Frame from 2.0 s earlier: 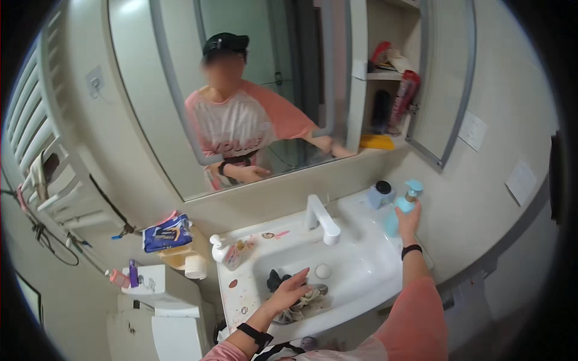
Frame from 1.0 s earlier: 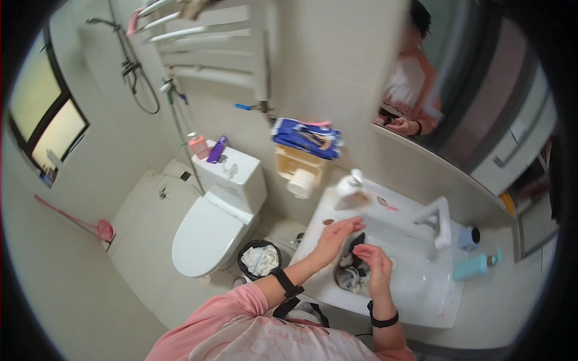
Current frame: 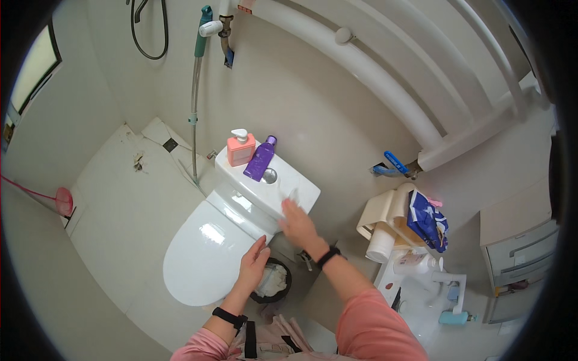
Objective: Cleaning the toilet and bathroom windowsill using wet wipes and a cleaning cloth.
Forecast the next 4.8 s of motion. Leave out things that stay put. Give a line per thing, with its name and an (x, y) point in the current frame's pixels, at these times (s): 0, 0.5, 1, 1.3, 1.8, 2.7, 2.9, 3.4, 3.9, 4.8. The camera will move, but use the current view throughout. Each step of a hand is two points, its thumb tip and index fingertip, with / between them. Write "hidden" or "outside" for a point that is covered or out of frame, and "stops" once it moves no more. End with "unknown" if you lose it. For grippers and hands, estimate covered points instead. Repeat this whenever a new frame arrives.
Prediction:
white wet wipe: (289, 197) (289, 180) (283, 180) (275, 197) (294, 171) (318, 195) (279, 237) (287, 229) (266, 215) (227, 233)
left hand: (267, 249)/(264, 236) (264, 252)/(258, 241) (258, 233)/(256, 224) (254, 222)/(254, 214) (258, 222)/(258, 215) (272, 225)/(271, 224) (271, 227)/(270, 227) (263, 225)/(263, 224) (253, 223)/(255, 224) (222, 221)/(231, 220)
right hand: (282, 221)/(288, 203) (289, 191)/(287, 182) (282, 191)/(283, 178) (278, 207)/(272, 200) (299, 174)/(296, 169) (321, 201)/(319, 197) (288, 235)/(288, 232) (295, 226)/(295, 224) (269, 214)/(265, 213) (243, 155)/(245, 132)

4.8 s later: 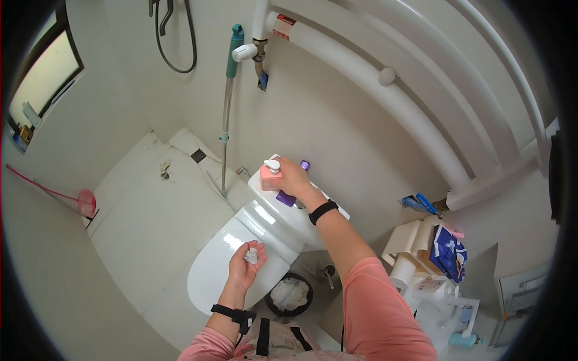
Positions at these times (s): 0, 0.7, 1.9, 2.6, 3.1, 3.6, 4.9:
pink pump bottle: (271, 177) (334, 211) stops
purple bottle: (290, 191) (290, 191) (307, 211) (301, 212) stops
white wet wipe: (251, 256) (274, 243) (249, 249) (256, 245) (234, 257) (244, 256) (424, 315)
purple and pink star hair clip: hidden (280, 173) (280, 173) (280, 173) (285, 165) hidden (511, 306)
left hand: (246, 244)/(255, 243) (272, 239)/(276, 229) (247, 246)/(251, 236) (257, 247)/(258, 233) (232, 259)/(232, 246) (244, 256)/(246, 242) (427, 311)/(430, 310)
right hand: (269, 181)/(271, 157) (334, 214)/(348, 200) (306, 207)/(306, 212) (281, 199)/(285, 195) (282, 173)/(281, 169) (260, 209)/(263, 207) (512, 305)/(511, 305)

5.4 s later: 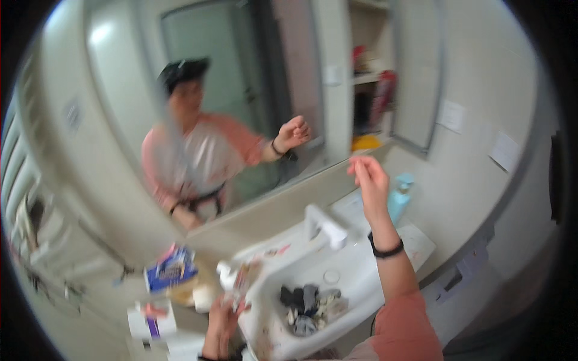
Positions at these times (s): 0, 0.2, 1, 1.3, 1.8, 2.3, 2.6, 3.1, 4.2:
white wet wipe: (229, 302) (230, 288) (144, 333) (129, 325) (141, 322) (148, 330) (139, 321) (141, 314) (135, 322)
left hand: (232, 299)/(232, 291) (225, 285)/(232, 277) (139, 331)/(142, 331) (127, 331)/(129, 327) (140, 333)/(148, 330) (144, 336)/(150, 332) (140, 336)/(146, 332) (142, 332)/(143, 329) (152, 333)/(147, 328)
right hand: (355, 166)/(348, 163) (236, 290)/(233, 280) (139, 323)/(141, 323) (126, 318)/(127, 318) (151, 332)/(144, 327) (155, 336)/(151, 334) (141, 319)/(139, 317) (145, 319)/(139, 312) (143, 327)/(136, 323)

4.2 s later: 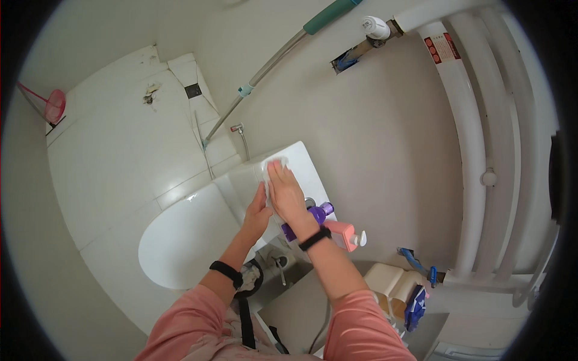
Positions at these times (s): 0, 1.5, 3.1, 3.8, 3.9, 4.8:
white wet wipe: (273, 167) (280, 180) (254, 182) (310, 159) (293, 174) (266, 196)
left hand: (267, 212)/(261, 182) (260, 212)/(257, 188) (260, 217)/(257, 198) (270, 222)/(269, 201) (265, 222)/(263, 201) (256, 217)/(258, 205)
right hand: (270, 189)/(271, 169) (283, 175)/(284, 173) (259, 181)/(263, 177) (308, 165)/(310, 165) (291, 182)/(293, 179) (271, 208)/(267, 203)

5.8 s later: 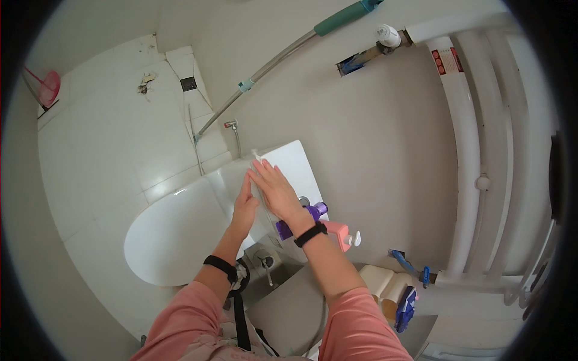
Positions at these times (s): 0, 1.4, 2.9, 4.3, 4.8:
white wet wipe: (256, 157) (345, 349) (356, 358) (344, 353) (351, 350)
left hand: (257, 200)/(249, 173) (348, 345)/(349, 341) (359, 358)/(360, 354) (351, 346)/(350, 345) (354, 349)/(351, 349)
right hand: (265, 184)/(253, 168) (348, 353)/(350, 343) (386, 336)/(380, 335) (346, 357)/(345, 353) (362, 346)/(354, 345)

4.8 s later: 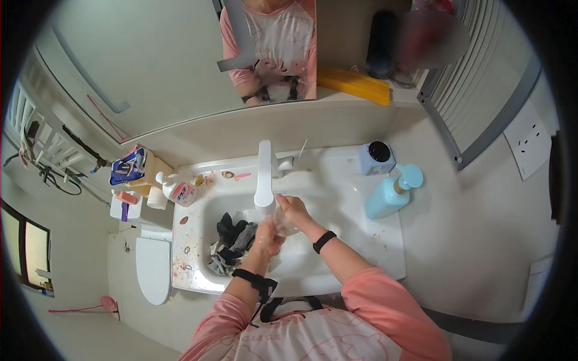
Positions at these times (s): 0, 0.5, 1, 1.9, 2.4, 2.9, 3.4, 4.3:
white wet wipe: (274, 215) (273, 219) (269, 226) (263, 219) (272, 214) (268, 216) (264, 218) (270, 223)
left hand: (271, 210)/(279, 213) (250, 210)/(256, 208) (266, 209)/(278, 207) (249, 211)/(264, 206) (269, 211)/(277, 207) (264, 208)/(268, 209) (259, 217)/(258, 213) (262, 217)/(262, 207)
right hand: (277, 196)/(279, 204) (280, 203)/(277, 203) (260, 216)/(264, 214) (252, 239)/(246, 221) (271, 204)/(273, 188) (285, 205)/(277, 204) (280, 207)/(279, 208) (276, 211)/(275, 211)

